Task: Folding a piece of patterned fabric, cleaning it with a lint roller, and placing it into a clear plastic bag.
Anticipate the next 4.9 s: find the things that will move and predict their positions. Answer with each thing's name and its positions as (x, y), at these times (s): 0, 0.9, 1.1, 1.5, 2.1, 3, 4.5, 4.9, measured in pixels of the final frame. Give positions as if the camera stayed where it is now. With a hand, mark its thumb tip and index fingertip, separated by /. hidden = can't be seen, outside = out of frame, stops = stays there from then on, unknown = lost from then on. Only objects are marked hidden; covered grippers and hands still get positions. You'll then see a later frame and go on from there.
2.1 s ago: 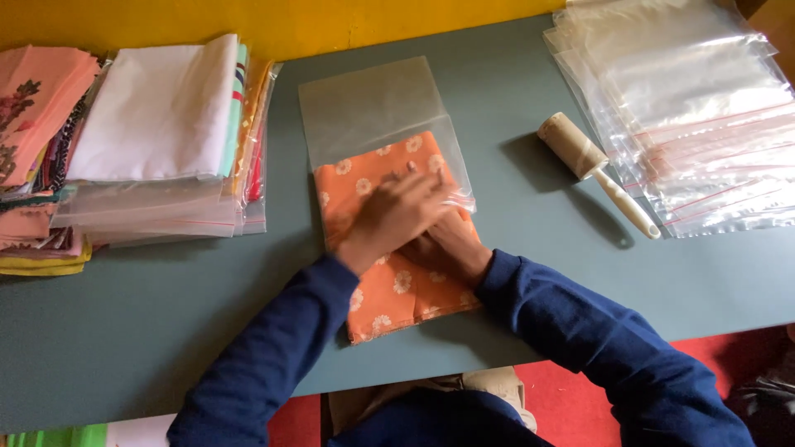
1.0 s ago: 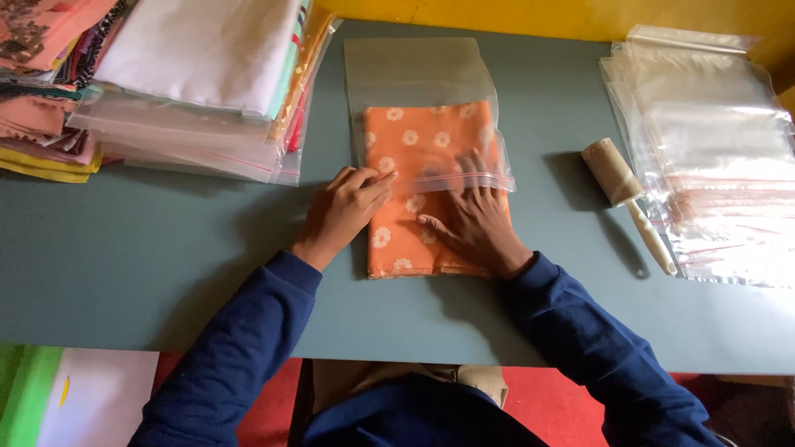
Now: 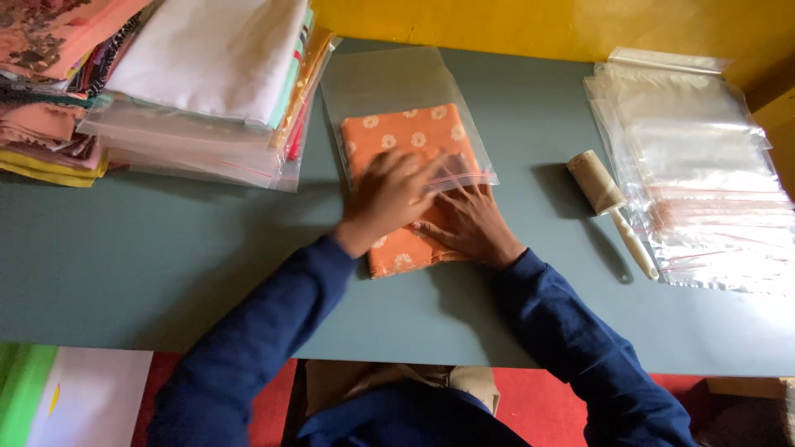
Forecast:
orange floral fabric: (415, 189) (417, 180) (418, 183) (420, 168) (409, 164) (435, 146) (417, 128) (423, 116)
clear plastic zip bag: (405, 124) (416, 122) (417, 121) (415, 120) (405, 122) (439, 115) (420, 118) (424, 109)
left hand: (435, 192)/(445, 158) (474, 178)/(469, 180) (393, 189)/(402, 172) (386, 183)/(397, 180) (475, 155)/(481, 170) (381, 178)/(402, 173) (388, 199)/(403, 181) (406, 190)/(426, 172)
right hand: (416, 229)/(426, 190) (411, 218)/(426, 189) (410, 214)/(417, 171) (404, 193)/(414, 152) (419, 204)/(422, 178) (414, 174)/(428, 135) (456, 204)/(445, 184) (438, 181)/(439, 184)

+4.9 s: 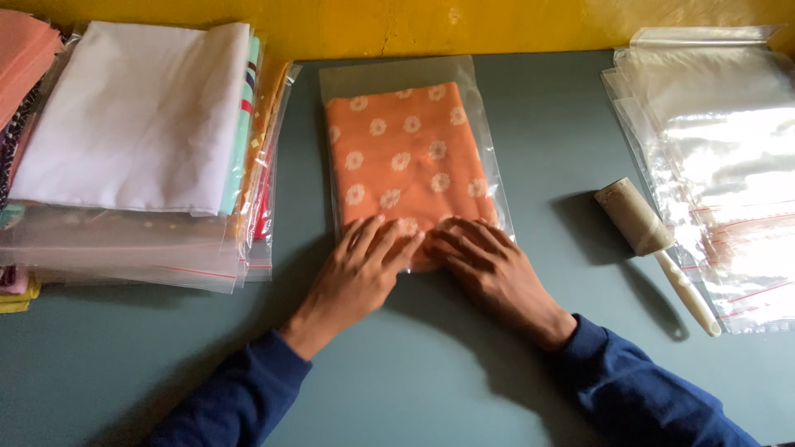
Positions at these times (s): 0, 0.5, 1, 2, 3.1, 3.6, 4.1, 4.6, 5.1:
orange floral fabric: (409, 170) (409, 171) (408, 169) (369, 196) (386, 182) (371, 188) (398, 175) (411, 167) (415, 172)
clear plastic zip bag: (409, 161) (413, 165) (413, 167) (394, 183) (396, 177) (394, 178) (411, 175) (416, 172) (411, 187)
left hand: (399, 258)/(421, 236) (391, 248)/(409, 237) (378, 248)/(397, 242) (408, 280)/(425, 268) (402, 270)/(428, 246) (407, 273)/(430, 252) (409, 277)/(423, 262) (405, 275)/(423, 261) (408, 309)/(420, 296)
right hand: (437, 258)/(439, 258) (449, 251)/(439, 248) (471, 250)/(463, 258) (424, 330)/(411, 305) (420, 244)/(421, 224) (402, 235)/(386, 200) (416, 226)/(408, 189) (430, 230)/(430, 193) (462, 321)/(459, 299)

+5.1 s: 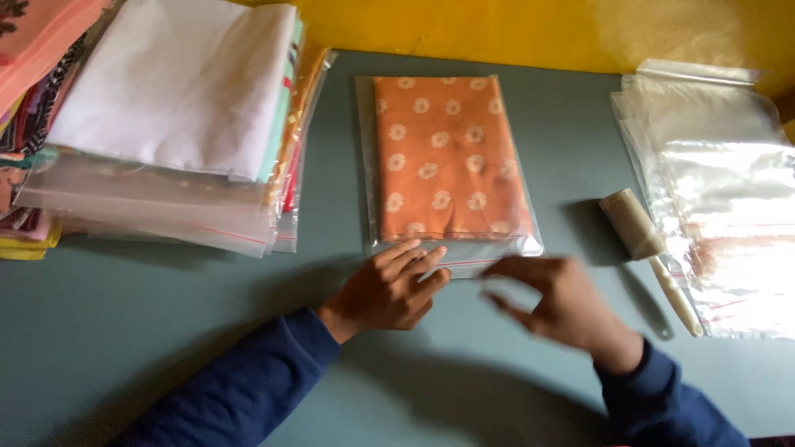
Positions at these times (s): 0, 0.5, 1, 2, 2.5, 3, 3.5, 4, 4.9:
orange floral fabric: (448, 158) (442, 161) (440, 162) (435, 158) (443, 153) (440, 155) (435, 159) (438, 163) (462, 172)
clear plastic zip bag: (443, 171) (437, 178) (436, 178) (430, 175) (436, 168) (434, 171) (429, 176) (432, 180) (458, 183)
left hand: (429, 286)/(442, 275) (441, 90)/(410, 46) (435, 105)/(412, 66) (420, 82)/(399, 53) (445, 146)/(428, 100) (441, 133)/(422, 97) (438, 101)/(412, 68) (406, 77)/(382, 51) (438, 279)/(429, 281)
right hand: (483, 299)/(481, 279) (445, 95)/(463, 48) (438, 113)/(453, 75) (468, 93)/(471, 59) (450, 142)/(460, 101) (501, 131)/(450, 114) (441, 106)/(451, 74) (482, 96)/(492, 56) (462, 303)/(459, 288)

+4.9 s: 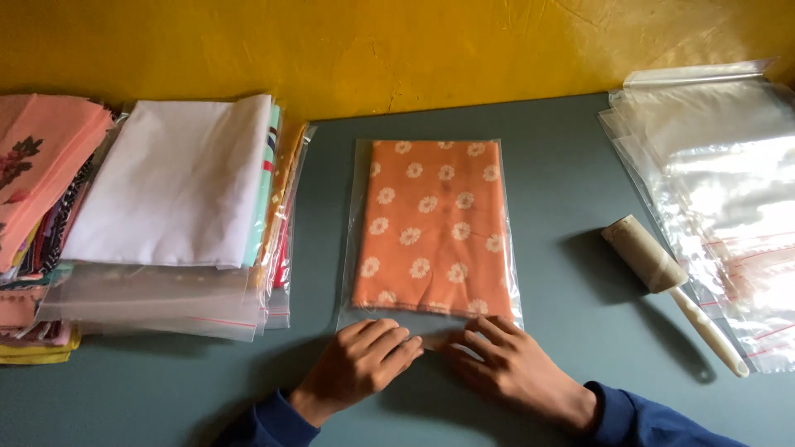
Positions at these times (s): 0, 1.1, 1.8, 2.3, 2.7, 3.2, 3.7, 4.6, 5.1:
orange floral fabric: (435, 226) (448, 216) stops
clear plastic zip bag: (430, 238) (444, 229) stops
left hand: (420, 342)/(412, 344) (397, 333)/(409, 329) (394, 326)/(402, 325) (404, 334)/(411, 337) (403, 329)/(408, 330) (409, 337)/(411, 337) (413, 335)/(413, 336) (420, 338)/(415, 346) (423, 335)/(421, 340)
right hand: (448, 366)/(445, 349) (466, 327)/(458, 323) (479, 322)/(470, 324) (470, 329)/(469, 331) (471, 328)/(469, 333) (471, 328)/(471, 336) (471, 331)/(473, 341) (461, 336)/(465, 347) (457, 337)/(463, 346)

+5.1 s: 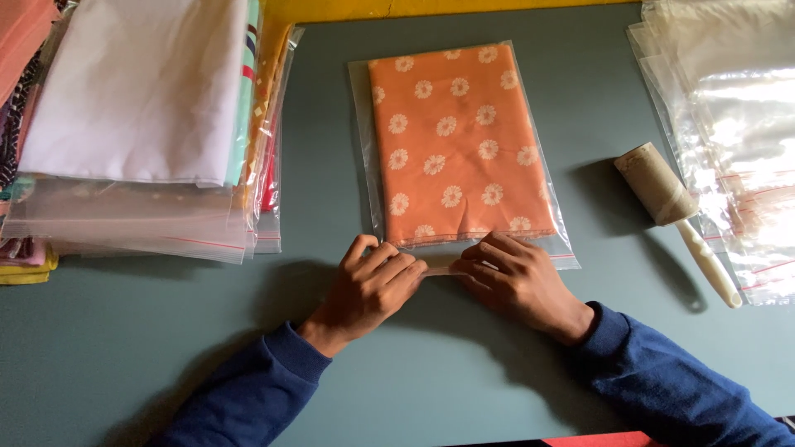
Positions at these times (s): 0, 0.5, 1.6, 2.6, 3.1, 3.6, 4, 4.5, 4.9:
orange floral fabric: (455, 143) (456, 144) (454, 150) (450, 152) (445, 155) (435, 154) (436, 154) (430, 153) (428, 155)
clear plastic zip bag: (452, 154) (452, 155) (450, 160) (446, 162) (441, 167) (430, 163) (428, 164) (423, 163) (419, 164)
left hand: (422, 263)/(420, 269) (430, 272)/(426, 276) (430, 273)/(426, 281) (425, 266)/(424, 270) (433, 276)/(432, 282) (422, 262)/(418, 263) (440, 275)/(435, 280) (432, 268)/(423, 267) (440, 280)/(430, 287)
right hand: (459, 265)/(463, 274) (456, 263)/(464, 272) (452, 272)/(459, 280) (456, 271)/(464, 277) (453, 273)/(463, 286) (464, 269)/(478, 277) (455, 277)/(465, 288) (461, 271)/(472, 279) (454, 282)/(466, 288)

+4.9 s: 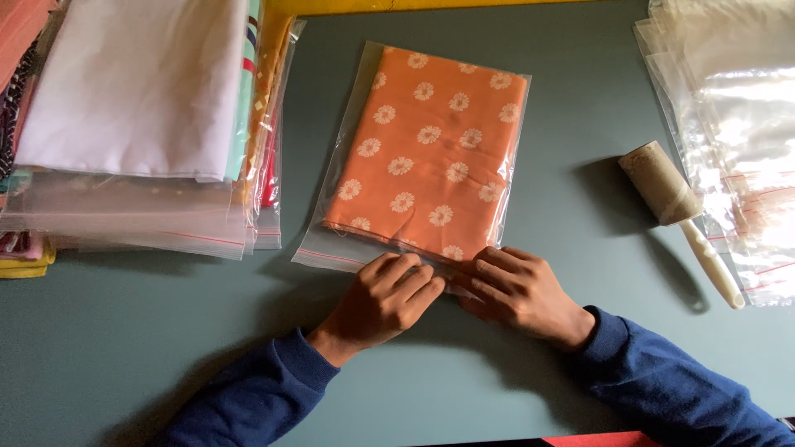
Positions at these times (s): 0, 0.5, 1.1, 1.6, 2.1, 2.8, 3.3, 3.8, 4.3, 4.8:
right hand: (456, 280)/(468, 286) (462, 287)/(466, 286) (474, 275)/(475, 284) (463, 288)/(466, 298) (460, 287)/(468, 291) (463, 282)/(466, 292) (468, 278)/(471, 290) stops

